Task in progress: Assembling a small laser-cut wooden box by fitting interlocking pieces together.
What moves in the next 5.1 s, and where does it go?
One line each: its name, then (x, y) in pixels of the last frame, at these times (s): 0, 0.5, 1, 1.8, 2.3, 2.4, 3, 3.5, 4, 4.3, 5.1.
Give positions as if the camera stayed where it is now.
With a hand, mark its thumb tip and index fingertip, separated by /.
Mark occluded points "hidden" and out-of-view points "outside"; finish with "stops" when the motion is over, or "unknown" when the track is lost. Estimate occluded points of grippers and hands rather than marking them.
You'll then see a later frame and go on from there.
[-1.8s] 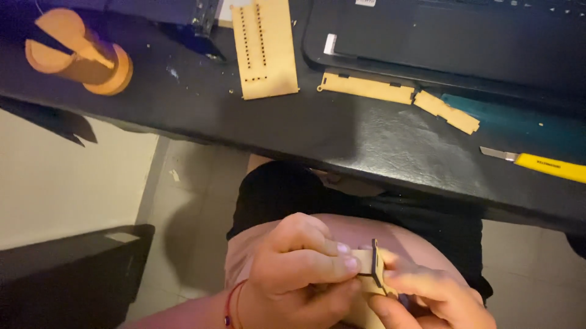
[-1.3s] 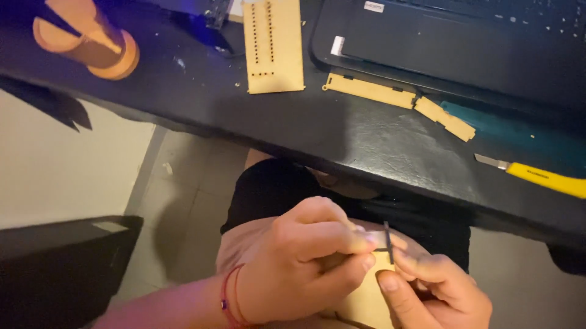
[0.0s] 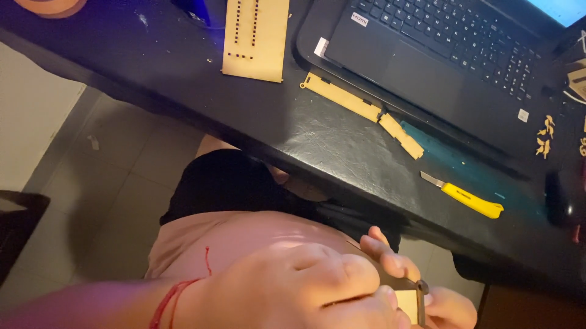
wooden box base with short side wall: (406, 306) (402, 294) (392, 280) (361, 253) (365, 238) (366, 232) (366, 228) (362, 233) (354, 225) (356, 232) (358, 244)
long wooden side strip with hinge loop: hidden (413, 283) (382, 248) (389, 267) (426, 210) (430, 174) (397, 171) stops
yellow utility knife: (465, 196) (465, 196) (465, 196) (465, 196) (465, 196) (465, 196) (448, 194) (431, 224) (402, 275) (411, 275) (445, 267)
left hand: (368, 310)/(382, 309) (391, 306)/(361, 306) (379, 299)/(381, 279) (356, 267)/(374, 242) (360, 287)/(377, 255) (367, 301)/(380, 260) (360, 260)/(375, 252) (364, 258)/(379, 249) (357, 260)/(375, 245) (364, 261)/(374, 250) (362, 270)/(374, 259)

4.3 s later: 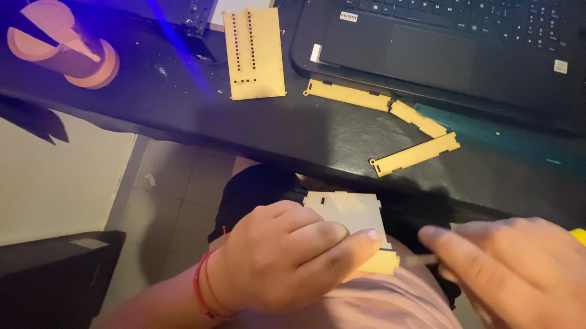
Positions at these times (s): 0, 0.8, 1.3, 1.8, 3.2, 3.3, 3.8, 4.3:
wooden box base with short side wall: (353, 223) (358, 234) (374, 274) (364, 260) (348, 249) (348, 249) (347, 244) (344, 243)
yellow utility knife: (428, 260) (462, 247) (410, 268) (407, 280) (398, 280) (405, 273) (400, 277) (400, 275)
left hand: (364, 249)/(372, 238) (367, 259)/(375, 246) (391, 310)/(373, 264) (362, 303)/(368, 268) (371, 298)/(357, 276) (371, 313)/(366, 264) (372, 300)/(366, 267) (367, 303)/(363, 259)
right hand: (447, 273)/(427, 231) (473, 245)/(434, 231) (387, 309)/(392, 260) (373, 274)/(383, 270) (373, 259)/(380, 263) (375, 252)/(385, 261) (371, 255)/(383, 261) (373, 248)/(383, 263)

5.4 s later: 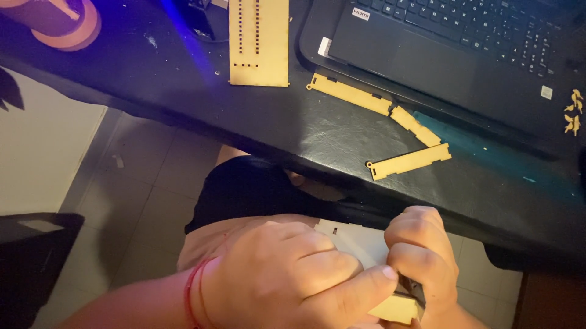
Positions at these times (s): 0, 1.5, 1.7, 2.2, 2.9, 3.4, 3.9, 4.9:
wooden box base with short side wall: (364, 254) (356, 247) (359, 249) (365, 249) (370, 256) (375, 261) (381, 272) (395, 283)
yellow utility knife: (417, 292) (427, 240) (437, 268) (439, 286) (442, 294) (448, 279) (450, 286) (485, 294)
left hand: (390, 300)/(379, 283) (375, 309)/(378, 276) (366, 300)/(384, 285) (378, 304)/(385, 298) (375, 299)/(387, 305) (385, 313)/(391, 309) (376, 325)/(408, 325) outside/(397, 306)
right hand: (392, 263)/(396, 272) (437, 275)/(417, 275) (402, 299)/(398, 280) (385, 304)/(382, 294) (382, 315)/(386, 312) outside/(376, 301) outside/(377, 306) (410, 325)/(398, 318)

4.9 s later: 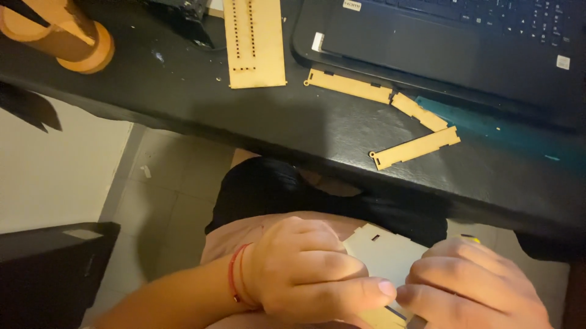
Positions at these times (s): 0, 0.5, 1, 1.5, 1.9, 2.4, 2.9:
wooden box base with short side wall: (383, 265) (369, 251) (320, 185) (338, 196) (336, 204) (333, 214) (332, 182)
long wooden side strip with hinge loop: (416, 148) (416, 148) (415, 148) (423, 170) (373, 194) (369, 205) (372, 164)
yellow utility knife: (453, 265) (509, 204) (543, 168) stops
left hand: (356, 326)/(387, 289) (338, 292)/(346, 253) (324, 204)/(315, 168) (344, 220)/(339, 176) (352, 228)/(339, 180) (352, 230)/(352, 202) (343, 204)/(345, 158)
right hand: (404, 308)/(396, 303) (493, 191)/(474, 178) (451, 171)/(455, 140) (434, 186)/(431, 155) (390, 212)/(381, 175) (381, 215)/(366, 197) (376, 157)/(382, 185)

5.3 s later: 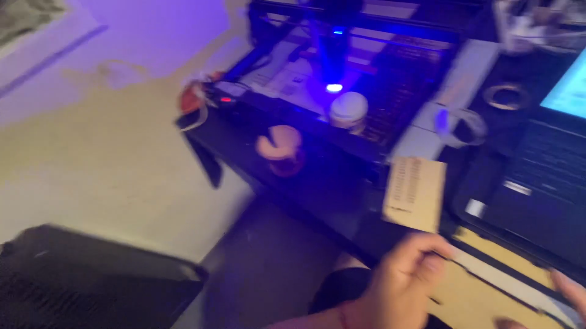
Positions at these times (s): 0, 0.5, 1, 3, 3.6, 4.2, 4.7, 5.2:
wooden box base with short side wall: (481, 297) (501, 324) outside hidden outside outside outside (538, 318)
long wooden side strip with hinge loop: (508, 283) (505, 280) outside hidden (556, 318) outside outside (545, 305)
left hand: (437, 257)/(449, 252) (445, 259)/(456, 253) (449, 315)/(456, 307) outside/(569, 310) outside/(559, 327) outside outside (519, 304)/(534, 286)
right hand: (500, 312)/(554, 273) outside/(568, 304) outside (533, 318)/(579, 272) outside outside outside outside

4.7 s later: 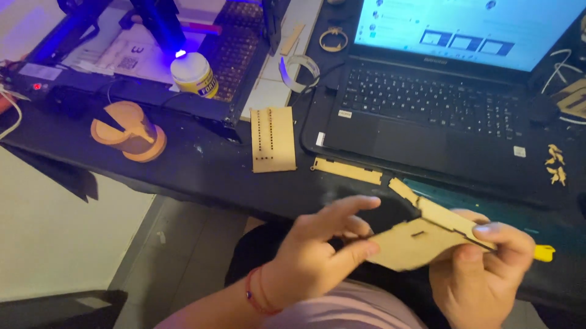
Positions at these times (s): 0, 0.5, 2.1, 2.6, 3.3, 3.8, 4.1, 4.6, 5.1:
wooden box base with short side wall: (417, 242) (366, 211) (344, 203) (350, 211) stops
long wooden side strip with hinge loop: (453, 222) (374, 200) (345, 207) (349, 210) (349, 210) (349, 210) (349, 210) (349, 210) hidden
wooden lid panel with rows of holes: (273, 139) (273, 139) (273, 139) (273, 139) (274, 138) (390, 139) (379, 175) (360, 185) (358, 187)
left hand: (374, 246)/(374, 202) (345, 204)/(351, 188) (309, 212)/(305, 175) (287, 173)/(263, 140) (282, 167)/(270, 128) (436, 134)/(344, 68) (335, 149)/(339, 138) (320, 165)/(326, 163) (315, 168)/(324, 168)
right hand: (468, 255)/(484, 236) (385, 226)/(395, 195) unknown

